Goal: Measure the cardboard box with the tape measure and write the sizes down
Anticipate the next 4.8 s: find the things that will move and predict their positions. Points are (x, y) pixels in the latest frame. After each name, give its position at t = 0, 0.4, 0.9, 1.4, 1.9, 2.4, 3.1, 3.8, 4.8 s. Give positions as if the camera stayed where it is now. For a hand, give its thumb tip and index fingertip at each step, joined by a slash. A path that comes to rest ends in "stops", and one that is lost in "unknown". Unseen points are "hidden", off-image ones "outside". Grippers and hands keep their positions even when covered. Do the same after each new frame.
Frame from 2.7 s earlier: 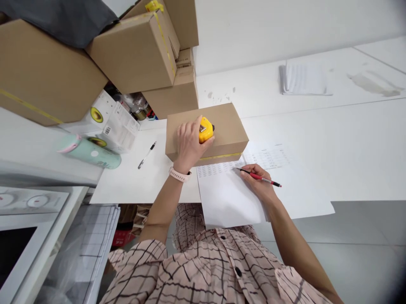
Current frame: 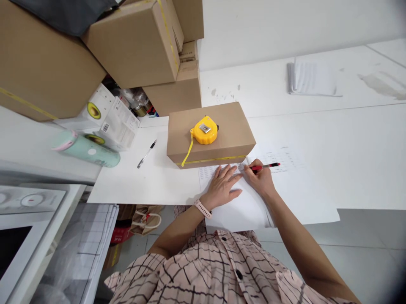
yellow tape measure: (206, 131) (206, 131) (206, 131) (206, 131) (206, 131) (209, 131) (217, 195) (208, 200) (144, 136)
red and black pen: (261, 167) (261, 167) (262, 167) (275, 176) (285, 204) stops
left hand: (241, 191)/(242, 176) (241, 191)/(241, 176) (241, 191)/(241, 176) (240, 190)/(241, 176) (212, 155)/(214, 150) (215, 139)/(206, 119) (223, 206)/(216, 178) (209, 209)/(208, 181) (134, 131)/(142, 131)
right hand: (243, 166)/(249, 171) (244, 166)/(250, 171) (246, 166)/(250, 171) (265, 163)/(262, 158) (277, 171)/(269, 159) (276, 169)/(268, 161) (250, 182)/(234, 180) (232, 187)/(226, 182) (239, 118)/(239, 125)

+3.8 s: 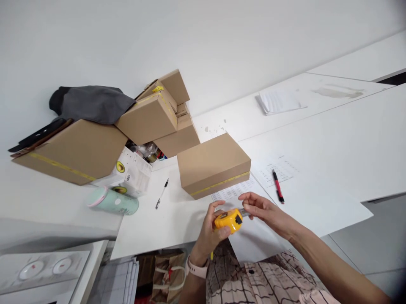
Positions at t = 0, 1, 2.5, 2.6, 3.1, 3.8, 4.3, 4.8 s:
yellow tape measure: (228, 221) (162, 176) (217, 230) (234, 233) (235, 200) (234, 208) (188, 204) (175, 186)
left hand: (231, 229)/(223, 204) (155, 174)/(159, 173) (219, 247)/(220, 213) (236, 249)/(235, 213) (230, 198)/(239, 191) (235, 221)/(229, 196) (190, 207)/(183, 195) (178, 186)/(172, 176)
right hand: (245, 202)/(240, 200) (232, 145)/(235, 150) (222, 136)/(222, 142) (210, 140)/(210, 144) (204, 139)/(208, 144) (215, 125)/(212, 128) (243, 151)/(238, 150) (220, 130)/(224, 138)

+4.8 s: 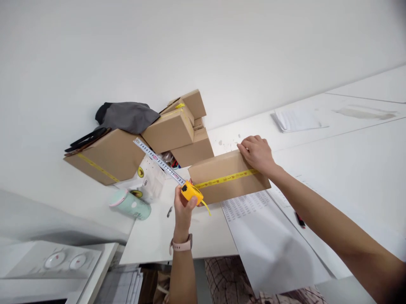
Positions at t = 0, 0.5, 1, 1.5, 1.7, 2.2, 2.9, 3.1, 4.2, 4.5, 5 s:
yellow tape measure: (192, 193) (222, 204) (259, 230) (266, 229) (269, 225) (266, 231) (263, 232) (262, 233) (274, 263) (281, 274) (252, 228)
left hand: (196, 194)/(189, 184) (231, 215)/(219, 195) (273, 247)/(254, 224) (284, 245)/(262, 223) (288, 241)/(264, 220) (285, 249)/(261, 223) (280, 249)/(260, 222) (279, 250)/(260, 222) (292, 290)/(267, 240) outside/(271, 243) (264, 242)/(241, 210)
right hand: (237, 144)/(240, 152) (226, 137)/(231, 145) (219, 137)/(230, 149) (215, 143)/(228, 150) (215, 143)/(228, 150) (215, 143)/(229, 150) (215, 142)/(228, 149) (217, 141)/(228, 149) (268, 160)/(248, 160) (301, 192)/(293, 199) (292, 201)/(299, 209)

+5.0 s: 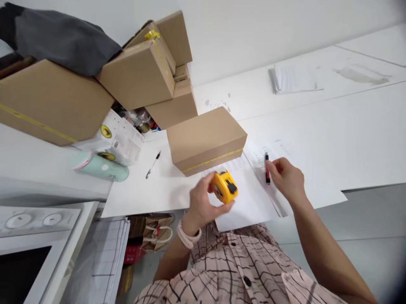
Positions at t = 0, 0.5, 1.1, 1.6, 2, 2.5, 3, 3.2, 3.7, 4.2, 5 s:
yellow tape measure: (224, 187) (184, 131) stops
red and black pen: (267, 168) (270, 166) (267, 160) (264, 155) (263, 155) (259, 157) (259, 157) (259, 157) stops
left hand: (231, 198)/(215, 172) (190, 138)/(179, 121) (269, 195)/(256, 174) unknown
right hand: (264, 163)/(269, 170) (271, 160)/(265, 158) (253, 155)/(254, 161) (247, 158)/(253, 163) (248, 158)/(253, 161) stops

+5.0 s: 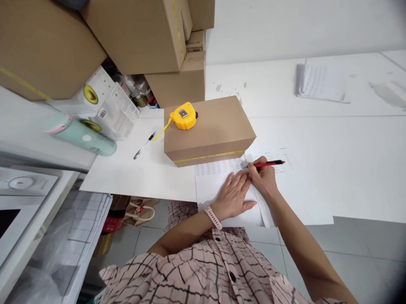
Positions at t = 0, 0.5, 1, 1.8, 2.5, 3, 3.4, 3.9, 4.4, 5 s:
left hand: (257, 202)/(250, 178) (258, 202)/(250, 178) (258, 202)/(251, 178) (237, 206)/(235, 184) (186, 186)/(185, 173) stops
right hand: (249, 164)/(253, 168) (250, 163)/(254, 168) (250, 163)/(254, 167) (264, 161)/(260, 152) stops

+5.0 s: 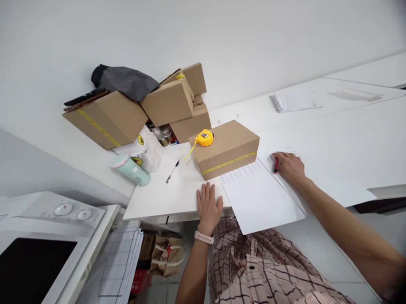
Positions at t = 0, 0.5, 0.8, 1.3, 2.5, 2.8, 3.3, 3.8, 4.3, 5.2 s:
yellow tape measure: (205, 138) (205, 138) (204, 138) (205, 139) (173, 156) (175, 154) (178, 154) (178, 153) (245, 178) (249, 175)
left hand: (217, 197)/(213, 185) (205, 186)/(195, 175) (210, 144)/(192, 135) (213, 137)/(204, 130) (175, 145)/(176, 147) (177, 142)/(179, 146) (178, 142)/(182, 146) (179, 141)/(182, 146) (238, 171)/(242, 165) (243, 159)/(247, 161)
right hand: (279, 163)/(271, 156) (282, 154)/(273, 149) (266, 131)/(259, 131) (250, 141)/(247, 136) (246, 119)/(253, 128) (239, 123)/(247, 131) (236, 127)/(242, 136) (237, 128)/(247, 135) (211, 117)/(218, 123) (210, 124)/(214, 132)

